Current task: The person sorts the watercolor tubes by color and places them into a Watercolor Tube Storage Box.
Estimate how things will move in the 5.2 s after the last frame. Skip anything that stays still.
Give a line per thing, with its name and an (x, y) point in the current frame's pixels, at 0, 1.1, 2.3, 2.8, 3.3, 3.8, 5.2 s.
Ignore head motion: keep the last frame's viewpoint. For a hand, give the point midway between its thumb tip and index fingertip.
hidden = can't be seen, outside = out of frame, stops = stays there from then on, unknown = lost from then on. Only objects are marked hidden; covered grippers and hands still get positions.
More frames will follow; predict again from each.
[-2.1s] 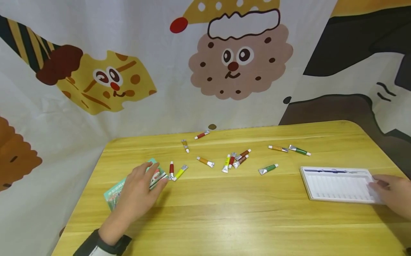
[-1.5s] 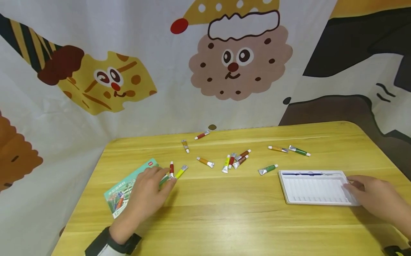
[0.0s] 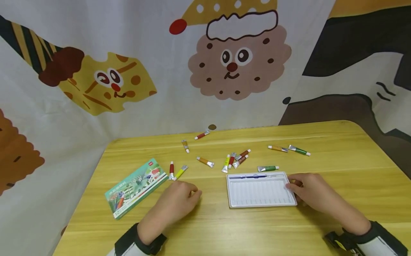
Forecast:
white plastic paint tube tray: (261, 190) (242, 192) (239, 193) stops
lemon yellow paint tube: (180, 172) (180, 172) hidden (184, 170) (183, 171) hidden (211, 194)
left hand: (200, 198) (210, 201) (189, 173) (182, 178) (183, 178) (185, 180) (213, 194)
right hand: (289, 184) (270, 191) (269, 196) stops

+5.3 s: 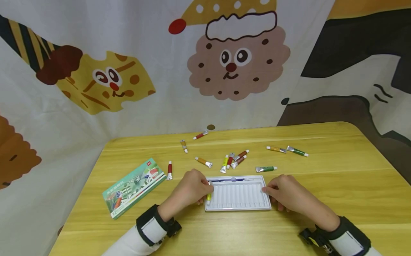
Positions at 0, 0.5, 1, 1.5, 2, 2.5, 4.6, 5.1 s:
lemon yellow paint tube: (225, 164) (225, 164) (225, 164) (225, 164) (225, 164) (225, 164) (223, 160) (220, 156)
left hand: (211, 194) (213, 195) (212, 195) (211, 201) (212, 202) (212, 198) (223, 166) (218, 163)

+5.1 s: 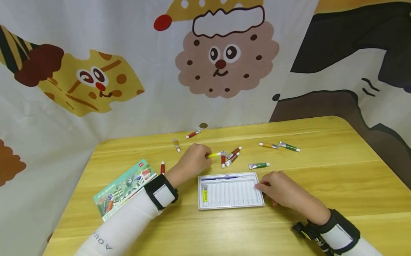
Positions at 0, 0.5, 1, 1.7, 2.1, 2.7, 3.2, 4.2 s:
lemon yellow paint tube: (213, 155) (212, 174) (210, 194) stops
left hand: (211, 162) (214, 176) (211, 192) (210, 194) (211, 193) (206, 196) (207, 201) (209, 198)

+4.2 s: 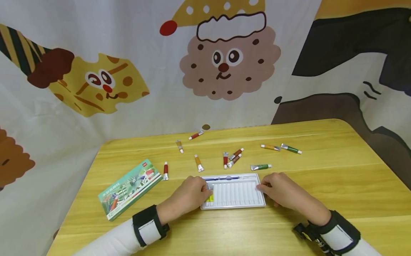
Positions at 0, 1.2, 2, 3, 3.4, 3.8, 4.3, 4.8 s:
ochre paint tube: (180, 146) hidden (183, 147) (210, 172) hidden hidden hidden (215, 196)
left hand: (211, 198) (185, 150) (183, 151) (211, 176) (218, 192) (218, 203) (219, 199) (214, 193)

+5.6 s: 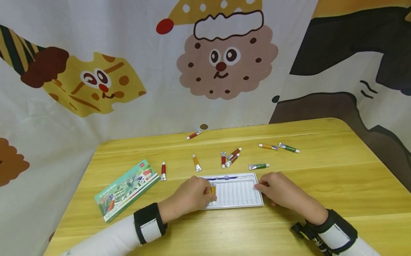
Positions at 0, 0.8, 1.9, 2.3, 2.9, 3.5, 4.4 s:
orange-yellow paint tube: (196, 163) (196, 163) (197, 166) (196, 167) (199, 165) (211, 184) (217, 188)
left hand: (212, 201) (213, 195) (199, 162) (193, 171) (199, 171) (214, 190) (216, 197)

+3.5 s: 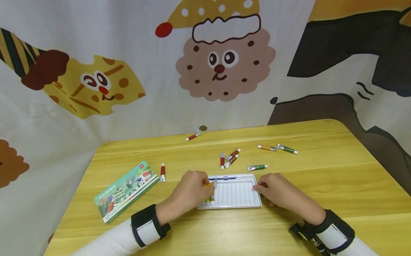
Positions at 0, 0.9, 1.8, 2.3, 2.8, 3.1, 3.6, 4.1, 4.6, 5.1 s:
orange-yellow paint tube: (209, 185) (215, 189) (215, 190) (217, 194) stops
left hand: (213, 191) (215, 197) (218, 199) (216, 200) (215, 201) (215, 200) (214, 196) (214, 197) (213, 196) (201, 188)

